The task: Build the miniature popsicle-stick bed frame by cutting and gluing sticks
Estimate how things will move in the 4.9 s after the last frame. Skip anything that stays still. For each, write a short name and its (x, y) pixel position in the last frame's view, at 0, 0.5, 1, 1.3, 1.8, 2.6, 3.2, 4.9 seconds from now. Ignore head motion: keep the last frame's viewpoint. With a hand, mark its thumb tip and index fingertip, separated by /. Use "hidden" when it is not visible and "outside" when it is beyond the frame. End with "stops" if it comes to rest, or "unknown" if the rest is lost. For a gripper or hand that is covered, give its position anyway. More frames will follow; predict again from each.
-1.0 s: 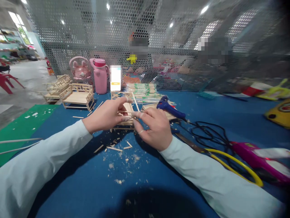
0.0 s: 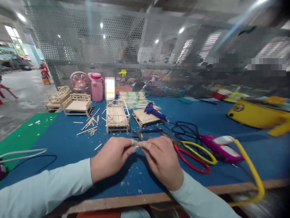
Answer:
shears with red and yellow handles: (188, 151) (180, 147) (191, 159) (137, 150) (136, 154) (137, 155) (137, 158) (169, 148)
short wooden stick: (135, 144) (127, 138) (127, 137) (123, 132) (123, 137) (123, 140) (123, 143) (134, 158)
left hand: (137, 149)/(139, 153) (129, 141)/(126, 149) (127, 137)/(126, 149) (124, 134)/(124, 141) (125, 137)/(128, 146) (125, 143)/(131, 150) (126, 145)/(131, 154) (134, 162)/(130, 166)
right hand: (143, 147)/(138, 145) (194, 152)/(181, 140) (181, 160)/(182, 147) (140, 151)/(130, 133) (140, 158)/(126, 138) (140, 160)/(128, 138) (138, 158)/(128, 141) (175, 149)/(169, 146)

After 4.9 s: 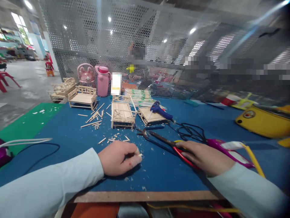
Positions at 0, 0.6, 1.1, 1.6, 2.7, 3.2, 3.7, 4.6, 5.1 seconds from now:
shears with red and yellow handles: (178, 148) (185, 139) stops
blue hot glue gun: (161, 111) (157, 107) (167, 101) (150, 117) (148, 124) (153, 126) (172, 115) (158, 109) (158, 109)
short wooden stick: (140, 156) (144, 164) (146, 169) (147, 170) (147, 171) (147, 171) (138, 143) (134, 119) (131, 113)
left hand: (140, 159)/(135, 163) (145, 168)/(141, 171) (146, 175)/(144, 177) (147, 177)/(144, 176) (147, 177)/(144, 178) (147, 177)/(144, 178) (136, 146)/(129, 155) (134, 121)/(123, 125) (125, 97)/(126, 92)
right hand: (181, 150)/(173, 147) (161, 116)/(159, 111) (164, 104)/(164, 105) (154, 127)/(149, 118) (154, 134)/(147, 119) (156, 135)/(150, 119) (166, 120)/(165, 107) (139, 122)/(135, 122) (134, 116)/(132, 117)

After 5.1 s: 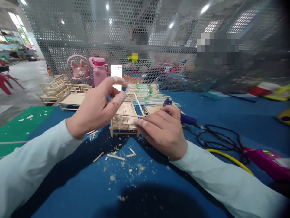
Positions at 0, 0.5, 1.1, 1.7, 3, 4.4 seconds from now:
left hand: (125, 97)/(126, 89) (130, 123)/(137, 107) (131, 120)/(137, 105) (129, 120)/(139, 104) (109, 89)/(108, 78) (131, 148)/(125, 122)
right hand: (139, 122)/(137, 123) (136, 123)/(137, 122) (152, 122)/(149, 114) (142, 125)/(143, 116) (178, 114)/(184, 92) (152, 129)/(148, 114)

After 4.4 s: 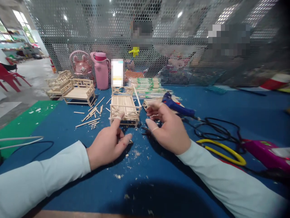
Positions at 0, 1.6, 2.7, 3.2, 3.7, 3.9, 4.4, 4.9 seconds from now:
blue hot glue gun: (176, 106) (180, 101) (169, 113) (173, 113) (191, 95) (169, 105) (164, 107) (164, 107)
left hand: (129, 136)/(124, 113) (113, 122)/(112, 116) (115, 124)/(113, 117) (115, 124)/(113, 117) (114, 124)/(114, 116) (111, 124)/(112, 115) (91, 106)/(92, 105) (96, 109)/(96, 111)
right hand: (149, 119)/(146, 105) (178, 107)/(176, 103) (169, 121)/(166, 121) (174, 119)/(171, 119) (181, 103)/(184, 96) (168, 109)/(170, 103) (133, 139)/(128, 138) (125, 137)/(129, 140)

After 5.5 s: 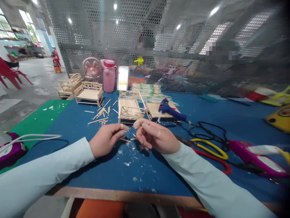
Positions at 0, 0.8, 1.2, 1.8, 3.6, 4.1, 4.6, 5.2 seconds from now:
shears with red and yellow handles: (204, 150) (204, 150) (204, 150) (204, 150) (220, 166) (193, 171) (192, 160) (192, 147)
thin wooden stick: (126, 140) (126, 140) (126, 140) (126, 140) (126, 140) (126, 132) (127, 132) (129, 142)
left hand: (125, 131)/(129, 133) (127, 133)/(127, 140) (127, 139)/(127, 138) (138, 162)/(145, 151) (122, 135)/(125, 130) (119, 131)/(121, 135) (122, 133)/(123, 135) (126, 140)/(123, 142)
right hand: (141, 124)/(136, 127) (170, 108)/(171, 118) unknown

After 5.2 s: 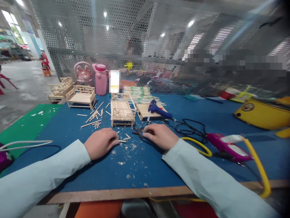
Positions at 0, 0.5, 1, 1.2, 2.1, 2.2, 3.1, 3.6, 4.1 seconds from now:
blue-handled cutting pliers: (141, 133) (147, 135) (174, 115) (164, 117) (209, 97) (207, 99) (125, 102) (135, 116) (113, 97)
small wooden stick offcut: hidden hidden (167, 123) (163, 126) (166, 134) (142, 160) stops
left hand: (119, 140)/(116, 142) (116, 137)/(116, 141) (120, 136)/(118, 139) (115, 137)/(119, 139) (137, 139)/(132, 144) (136, 142)/(136, 137) (114, 116)/(112, 131) (124, 127)/(120, 142) (109, 114)/(109, 127)
right hand: (146, 132)/(145, 134) (156, 145)/(157, 147) (182, 125)/(181, 129) (169, 126)/(173, 133) (197, 115)/(194, 124) (197, 117)/(194, 126) (166, 161)/(180, 166) (159, 139)/(131, 124) (162, 105)/(160, 112)

